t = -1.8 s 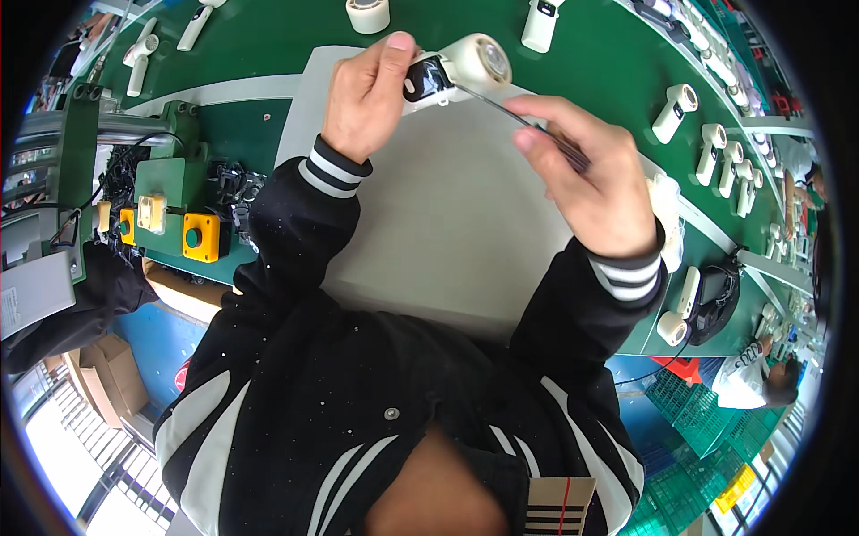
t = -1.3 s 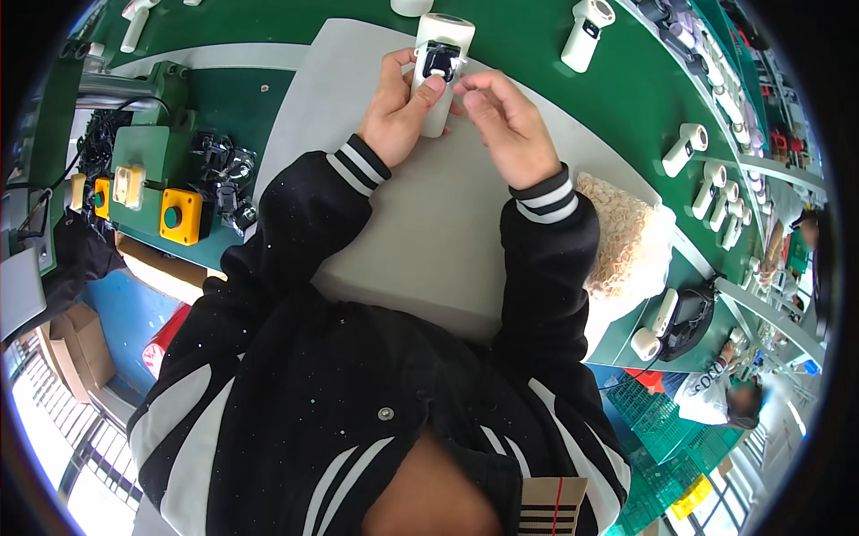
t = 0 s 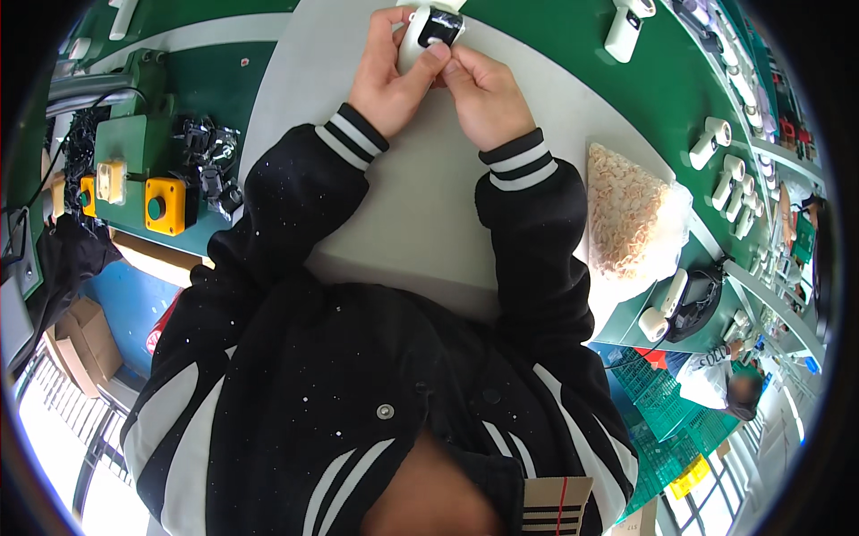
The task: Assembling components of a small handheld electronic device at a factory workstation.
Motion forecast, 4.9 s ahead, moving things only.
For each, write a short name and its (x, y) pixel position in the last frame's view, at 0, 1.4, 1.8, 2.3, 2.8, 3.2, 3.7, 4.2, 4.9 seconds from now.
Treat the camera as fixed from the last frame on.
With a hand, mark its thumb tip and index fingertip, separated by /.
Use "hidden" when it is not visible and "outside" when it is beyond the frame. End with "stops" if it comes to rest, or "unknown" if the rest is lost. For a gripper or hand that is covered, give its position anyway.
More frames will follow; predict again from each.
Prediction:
white handheld fan: (429, 29) (405, 22) (542, 135) (683, 290) (663, 274) stops
white handheld fan: (663, 306) (663, 306) (663, 306) (663, 306) (668, 301) (568, 320) (427, 144) (428, 173) (428, 173)
left hand: (441, 55)/(420, 20) (397, 33)/(395, 7) (479, 186)/(509, 119) (512, 215)/(532, 195) (503, 209)/(523, 195) (521, 300)/(600, 253) (437, 187)/(423, 114) (355, 186)/(342, 125) (231, 192)/(238, 157)
right hand: (443, 67)/(431, 79) (494, 110)/(508, 88) (513, 187)/(558, 154) (661, 270)/(676, 279) (651, 305)/(668, 311) (597, 314)/(623, 280) (665, 217)/(668, 200) (690, 241)/(694, 226) (433, 187)/(424, 182)

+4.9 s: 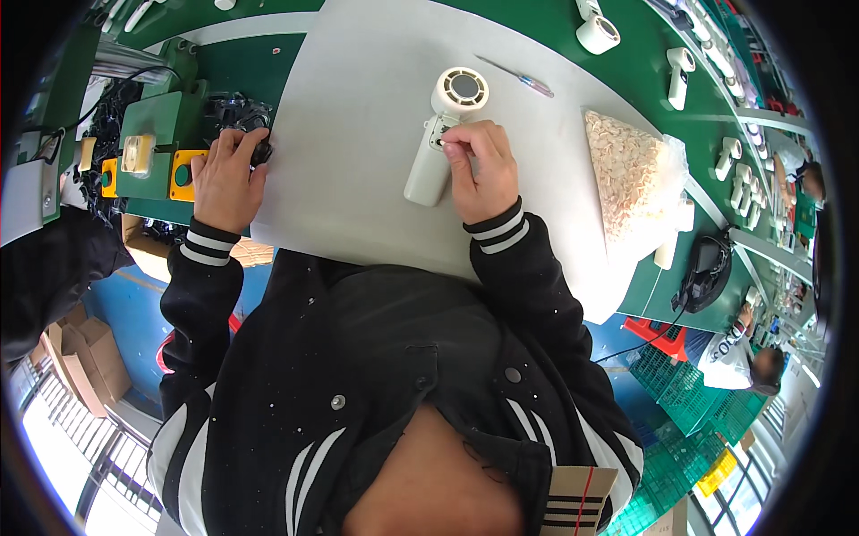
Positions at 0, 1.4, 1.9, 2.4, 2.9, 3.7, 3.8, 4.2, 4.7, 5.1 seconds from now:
white handheld fan: (442, 137) (444, 111) (443, 111) (442, 108) (438, 112) (440, 120) (440, 120) (439, 115) (440, 107) (460, 96)
black display cover: (260, 150) (256, 152) (256, 152) (256, 152) (256, 149) (454, 102) (464, 95) (442, 116) (444, 100) (461, 99)
left hand: (252, 169)/(261, 133) (438, 168)/(432, 105) (437, 165)/(431, 102) (437, 163)/(429, 100) (264, 164)/(275, 128) (446, 108)/(449, 85) (445, 104)/(447, 84) (425, 114)/(422, 108) (438, 114)/(435, 92) (444, 119)/(448, 84)
right hand: (451, 144)/(442, 138) (444, 128)/(461, 99) (442, 125)/(458, 99) (444, 123)/(458, 97) (437, 125)/(453, 100) (455, 124)/(458, 105) (458, 116)/(461, 102) (456, 113)/(457, 116) (455, 114)/(460, 93) (467, 117)/(467, 84)

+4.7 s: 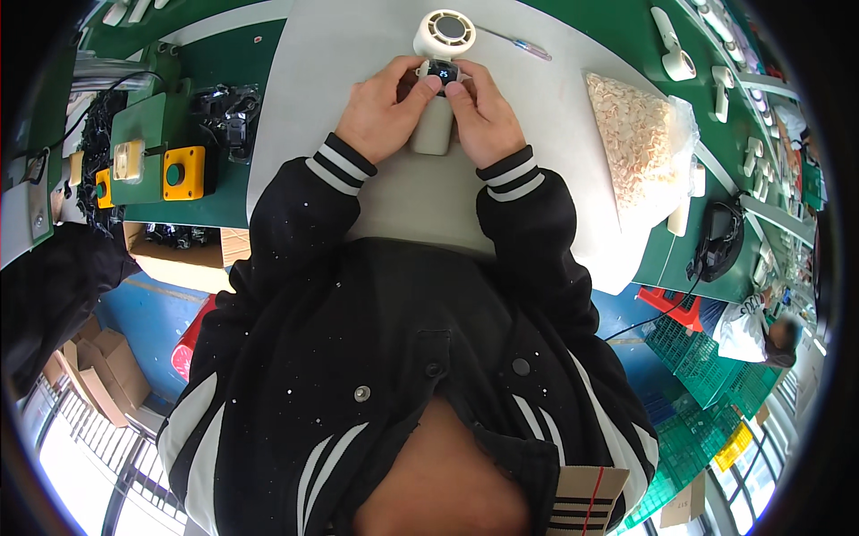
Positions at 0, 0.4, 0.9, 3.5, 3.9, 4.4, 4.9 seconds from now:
white handheld fan: (438, 83) (458, 70) (476, 52) outside stops
black display cover: (442, 75) (457, 71) (462, 85) hidden hidden outside outside
black display cover: hidden hidden hidden hidden hidden (250, 77) (386, 70)
left hand: (436, 90)/(432, 69) (443, 94)/(444, 58) (462, 81)/(461, 57) (441, 121)/(409, 50) (260, 107)/(256, 76) (261, 88)/(265, 69) (384, 82)/(383, 60)
right hand: (454, 89)/(458, 68) (467, 91)/(464, 57) (471, 80)/(473, 50) (680, 141)/(680, 124) (683, 138)/(682, 123) (696, 139)/(695, 131) (445, 115)/(438, 106)

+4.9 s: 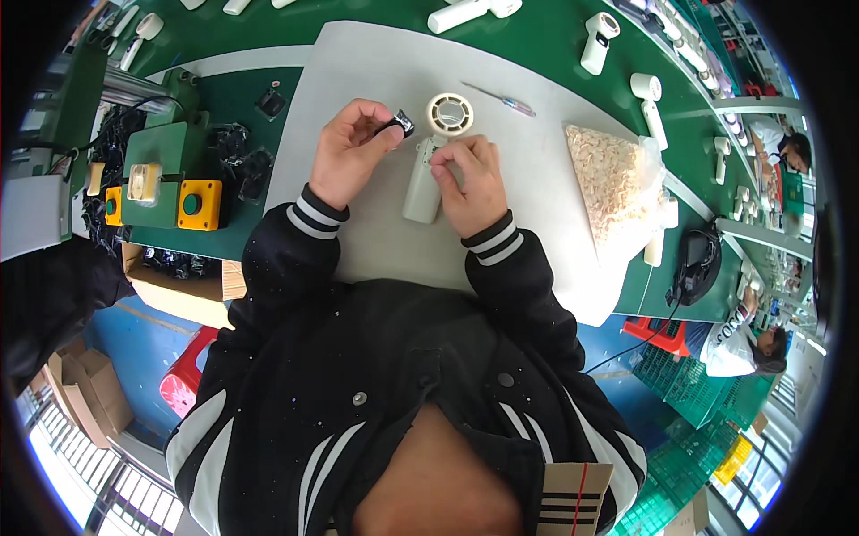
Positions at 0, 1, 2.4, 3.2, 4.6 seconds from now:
white handheld fan: (434, 158) (439, 150) (541, 59) outside outside
white handheld fan: outside outside outside (569, 18) (422, 153)
black display cover: (396, 126) (441, 146) (528, 55) hidden (553, 9)
left hand: (393, 136)/(394, 117) (424, 146)/(423, 130) (489, 48)/(488, 44) (536, 36)/(546, 27) (296, 108)/(302, 98)
right hand: (444, 168)/(439, 160) (452, 151)/(456, 155) (580, 133)/(590, 112) (642, 190)/(641, 177) (493, 149)/(484, 141)

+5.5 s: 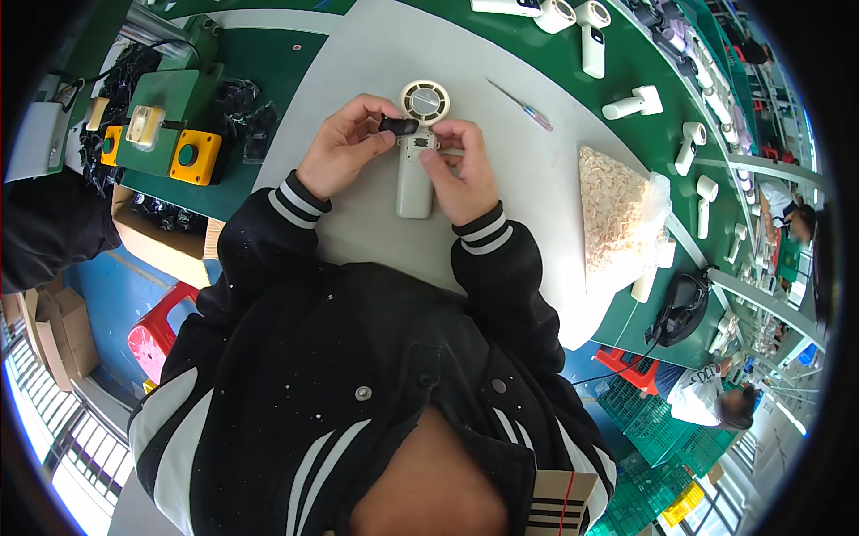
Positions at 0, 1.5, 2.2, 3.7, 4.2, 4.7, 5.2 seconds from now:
white handheld fan: (419, 147) (495, 127) (538, 58) (565, 8) stops
black display cover: (399, 126) (531, 156) (546, 73) (570, 6) stops
black display cover: hidden hidden hidden hidden (239, 89) (317, 105) (404, 74)
left hand: (388, 139)/(401, 109) (444, 137)/(450, 105) (493, 53)/(497, 39) (254, 92)/(283, 64) (230, 95)/(234, 82) (314, 113)/(335, 79) (402, 90)/(409, 77)
right hand: (434, 152)/(443, 129) (471, 142)/(477, 117) (524, 139)/(538, 110) (658, 230)/(658, 222) (612, 176)/(609, 163) (414, 138)/(409, 134) (424, 112)/(424, 107)

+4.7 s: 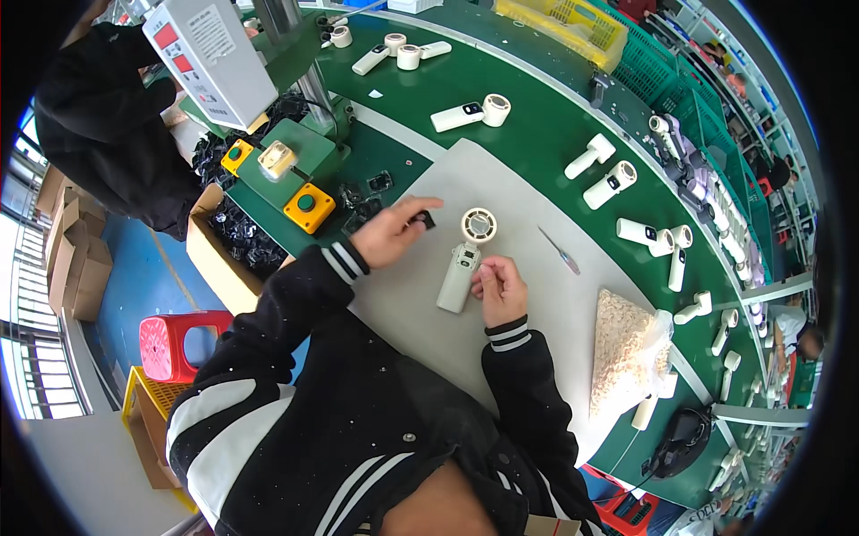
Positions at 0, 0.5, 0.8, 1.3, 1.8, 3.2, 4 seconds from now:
white handheld fan: (464, 259) (464, 259) (464, 259) (464, 259) (464, 259) (569, 240) (554, 246)
black display cover: (421, 220) (487, 216) (498, 211) (515, 221) (525, 231) (530, 249) hidden
left hand: (417, 225)/(441, 204) (481, 228)/(490, 220) (497, 221)/(506, 214) (500, 221)/(505, 210) (514, 238)/(518, 232) (520, 254)/(534, 229) (525, 262)/(534, 245)
right hand: (483, 270)/(480, 265) (494, 251)/(496, 247) (508, 242)/(510, 237) (510, 243)/(515, 235) (528, 246)/(531, 243) (534, 256)/(547, 239) (531, 263)/(542, 250)

